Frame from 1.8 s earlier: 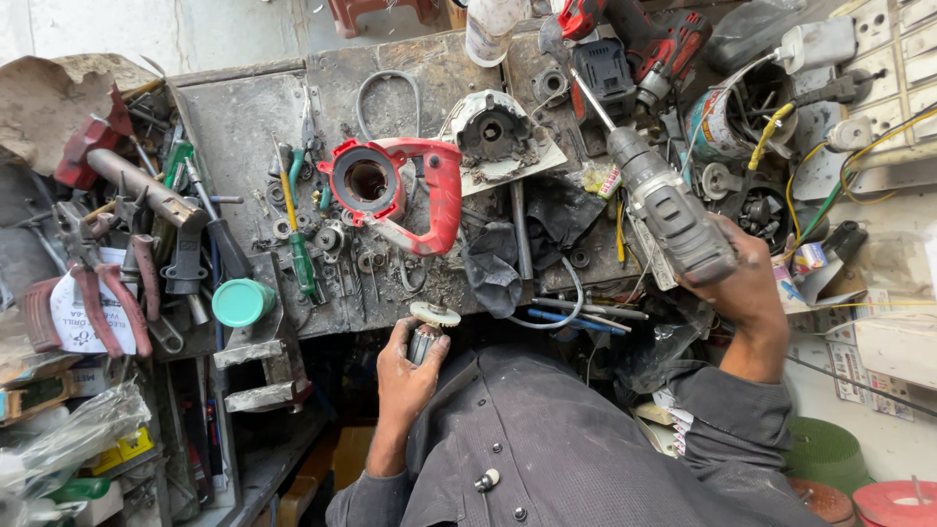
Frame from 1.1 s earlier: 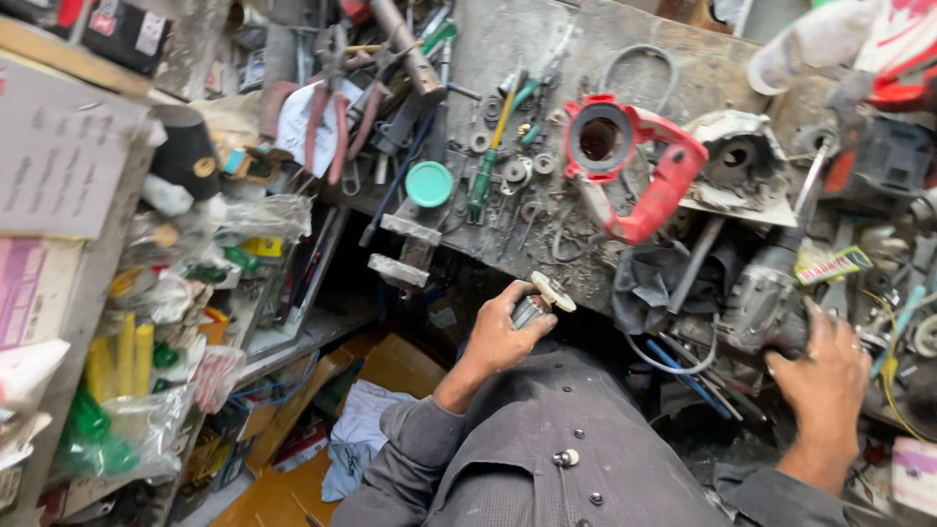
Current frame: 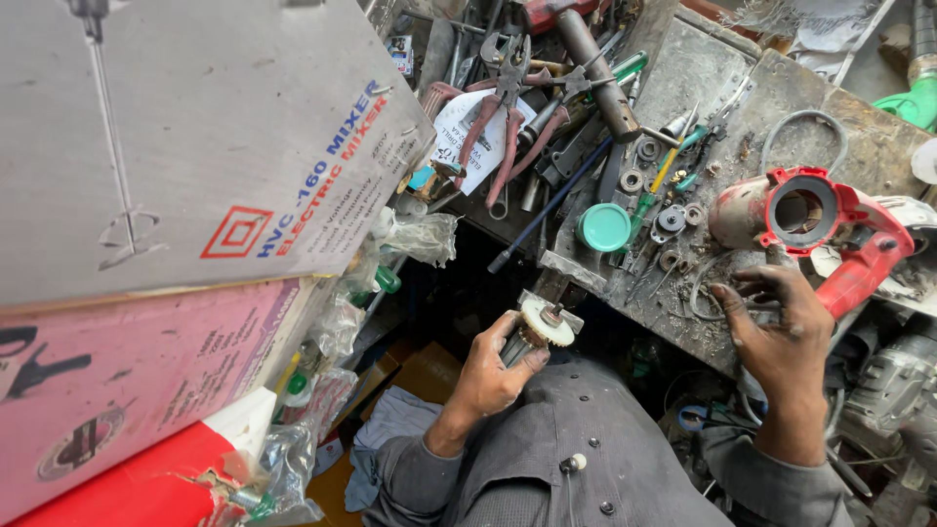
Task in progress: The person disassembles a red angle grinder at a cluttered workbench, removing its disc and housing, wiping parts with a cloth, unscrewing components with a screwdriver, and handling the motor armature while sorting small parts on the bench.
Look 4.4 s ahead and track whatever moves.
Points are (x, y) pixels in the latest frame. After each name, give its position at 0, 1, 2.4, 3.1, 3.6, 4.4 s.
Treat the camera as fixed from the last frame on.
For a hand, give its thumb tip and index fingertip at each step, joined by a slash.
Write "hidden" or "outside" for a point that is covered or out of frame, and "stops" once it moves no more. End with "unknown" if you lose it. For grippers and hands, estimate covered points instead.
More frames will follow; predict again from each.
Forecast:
motor armature with white fan: (533, 334) (517, 318) (526, 315) (529, 315) (527, 317) (520, 315)
large red-handled pliers: (501, 111) (501, 111) (501, 111) (507, 72) (464, 76) (483, 59)
red-handled cutting pliers: (561, 97) (561, 97) (535, 33) (562, 14) stops
white printed paper leaflet: (477, 138) (477, 138) (477, 138) (465, 131) (472, 100) (480, 119)
left hand: (546, 354)/(545, 329) (531, 334)/(527, 308) (539, 332)/(540, 308) (541, 330)/(540, 308) (541, 332)/(541, 309) (533, 328)/(533, 303)
right hand: (717, 288)/(743, 283) (654, 21)/(672, 7) (542, 21)/outside (509, 157)/(463, 127) (500, 87)/(481, 52) (610, 273)/(619, 243)

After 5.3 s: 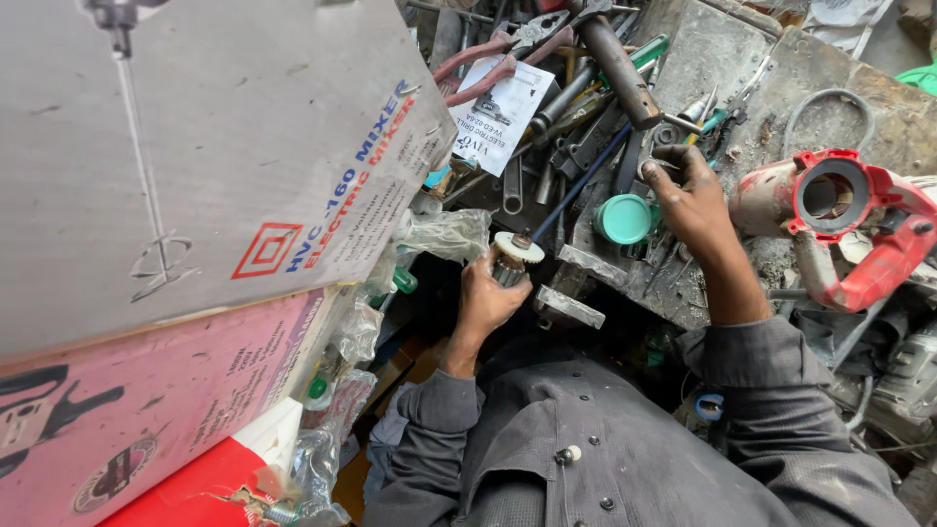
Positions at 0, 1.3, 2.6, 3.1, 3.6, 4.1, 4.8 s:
motor armature with white fan: (512, 259) (481, 228) (502, 256) (500, 281) (573, 306) (671, 328) (611, 317)
grey cordless drill: (908, 373) (908, 373) (908, 373) (908, 373) (908, 373) (875, 349) (844, 384)
red-headed hammer with metal handle: (615, 66) (583, 28) (569, 53) stops
black-handled screwdriver: hidden (659, 122) (622, 49) (500, 97) stops
left hand: (527, 276)/(517, 250) (508, 238)/(487, 214) (530, 263)/(512, 243) (528, 292)/(512, 266) (606, 327)/(593, 294) (692, 355)/(688, 321) (638, 343)/(630, 308)
right hand: (645, 161)/(654, 146) outside (595, 67)/(600, 64) (527, 107)/(553, 81) (823, 358)/(849, 342) (817, 375)/(934, 350) (796, 442)/(886, 366)

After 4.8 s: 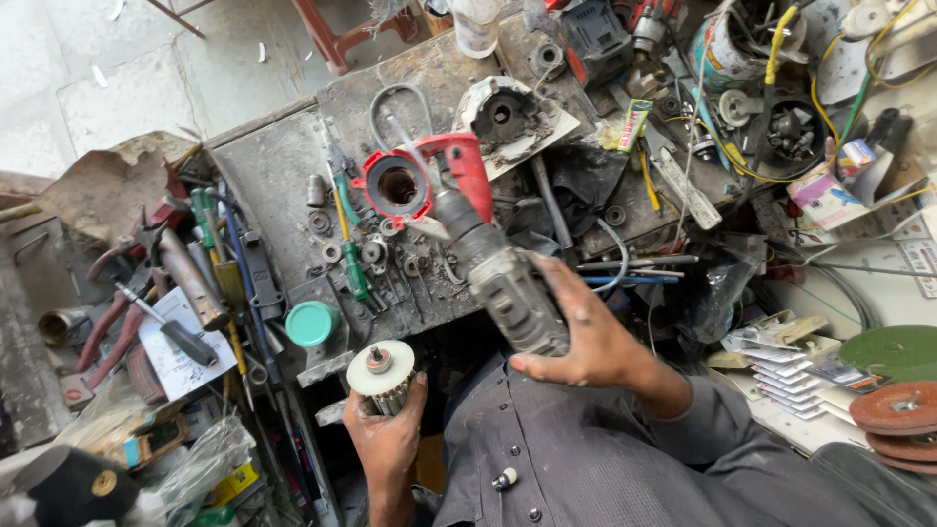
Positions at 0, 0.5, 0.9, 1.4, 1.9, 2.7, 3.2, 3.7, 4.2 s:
motor armature with white fan: (384, 381) (353, 454) (349, 464) (354, 408) (449, 345) (489, 319) stops
grey cordless drill: (512, 293) (213, 288) (160, 292) (159, 305) stops
dark grey cloth rag: (568, 190) (568, 190) (568, 190) (568, 190) (547, 218) (559, 208) (615, 174) stops
left hand: (421, 376)/(397, 357) (380, 444)/(359, 430) (374, 455)/(355, 441) (390, 403)/(367, 387) (481, 348)/(460, 326) (518, 323)/(497, 301) stops
right hand: (518, 365)/(525, 253) (252, 354)/(243, 242) (185, 352)/(171, 256) (372, 316)/(356, 276) (571, 208)/(562, 190) (551, 240)/(538, 224) (655, 191)/(650, 176) (625, 200)/(621, 179) (589, 210)/(610, 182)

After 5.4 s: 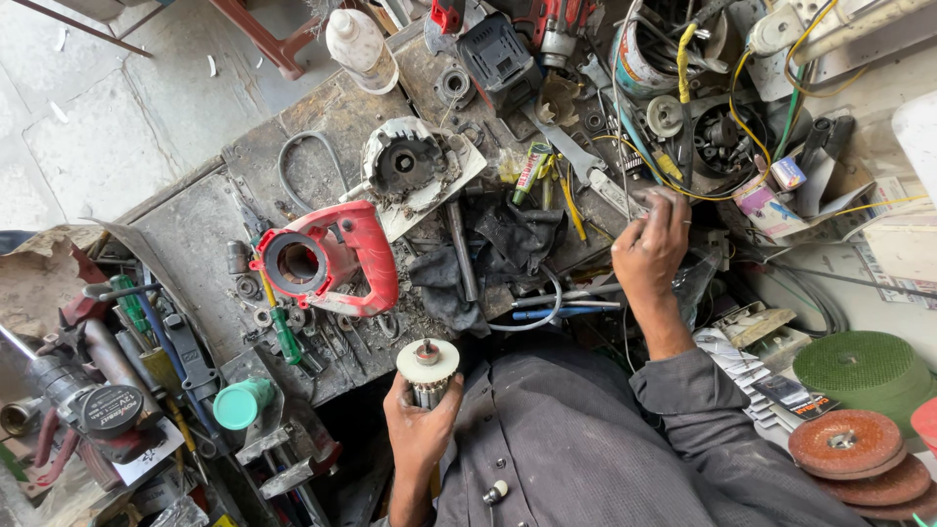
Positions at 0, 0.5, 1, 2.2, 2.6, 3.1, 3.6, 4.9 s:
motor armature with white fan: (427, 373) (434, 370) (432, 371) (428, 375) (434, 376) (428, 378) (410, 409) (353, 481)
whitish rectangular bar: (615, 195) (615, 195) (655, 235) (586, 174) stops
long flat metal file: (687, 149) (687, 149) (687, 149) (686, 162) (689, 155) (659, 201) (666, 304) (319, 450)
left hand: (458, 376)/(438, 352) (462, 375)/(443, 351) (462, 374)/(444, 350) (458, 380)/(441, 356) (463, 382)/(444, 356) (458, 384)/(441, 358) (436, 425)/(420, 390) (373, 481)/(331, 481)
right hand: (641, 216)/(639, 191) (625, 224)/(639, 196) (664, 248)/(652, 253) (661, 195)/(671, 189) (653, 189)/(667, 198) (683, 209)/(672, 230) (683, 323)/(669, 333) (381, 421)/(392, 400)

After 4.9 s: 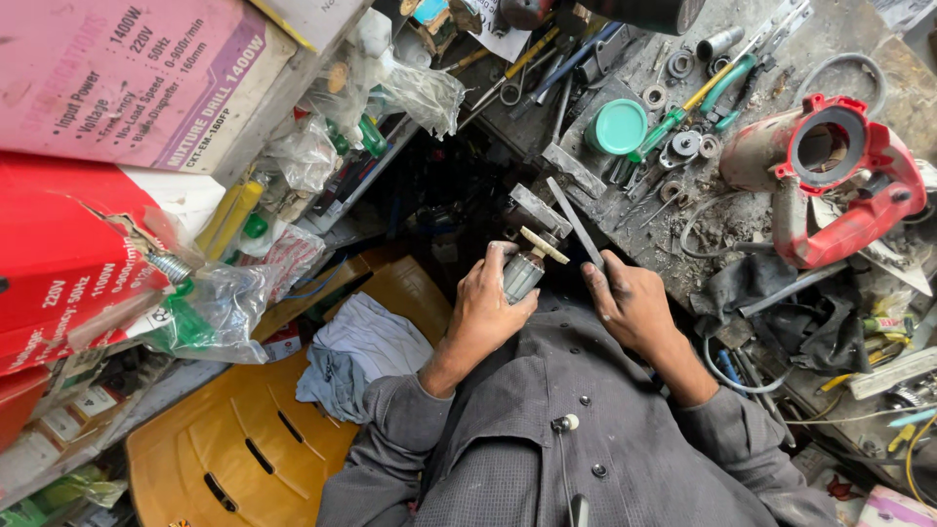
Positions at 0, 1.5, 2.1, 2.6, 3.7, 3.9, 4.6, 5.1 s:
long flat metal file: (580, 231) (823, 402) (825, 420) (625, 230) (802, 424) (707, 299) (825, 431) (592, 229)
left hand: (537, 289)/(515, 245) (527, 288)/(521, 239) (532, 291)/(520, 237) (534, 288)/(517, 234) (522, 276)/(530, 243) (518, 276)/(531, 246) (517, 273)/(529, 246) (524, 277)/(526, 241)
right hand: (588, 269)/(601, 268) (652, 289)/(654, 294) (661, 295)/(655, 299) (620, 271)/(629, 277) (608, 270)/(624, 274) (654, 282)/(661, 287) (684, 278)/(665, 271) (625, 270)/(635, 266)

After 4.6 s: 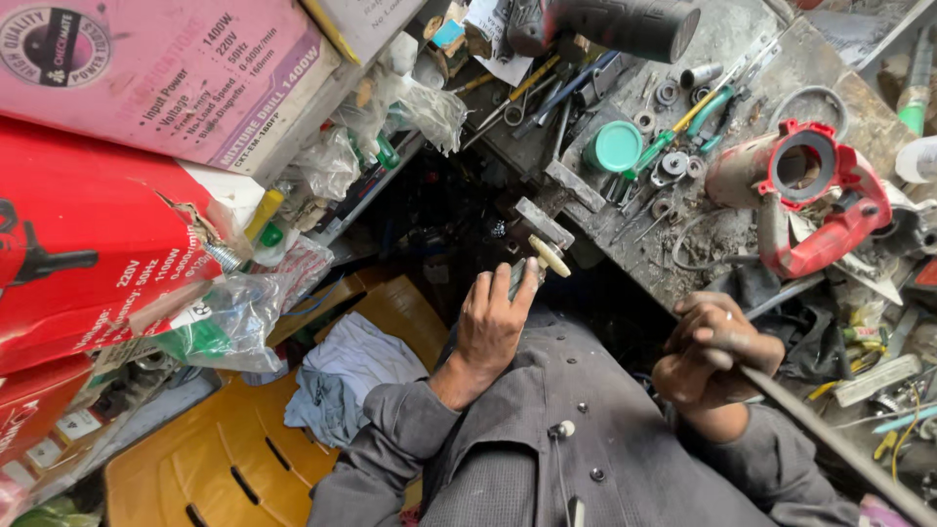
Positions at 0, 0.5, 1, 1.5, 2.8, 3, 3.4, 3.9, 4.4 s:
long flat metal file: (820, 432) (592, 242) (644, 305) (654, 269) (571, 236) (576, 239) (836, 415) (598, 238) (724, 336)
left hand: (521, 286)/(532, 258) (527, 289)/(529, 254) (535, 303)/(527, 252) stops
right hand: (679, 289)/(660, 283) (623, 282)/(632, 278) (610, 286)/(624, 283) (623, 274)/(635, 277) (587, 274)/(608, 287) (585, 275)/(606, 287) (666, 296)/(669, 294) (624, 279)/(625, 278) (640, 292)/(637, 289)

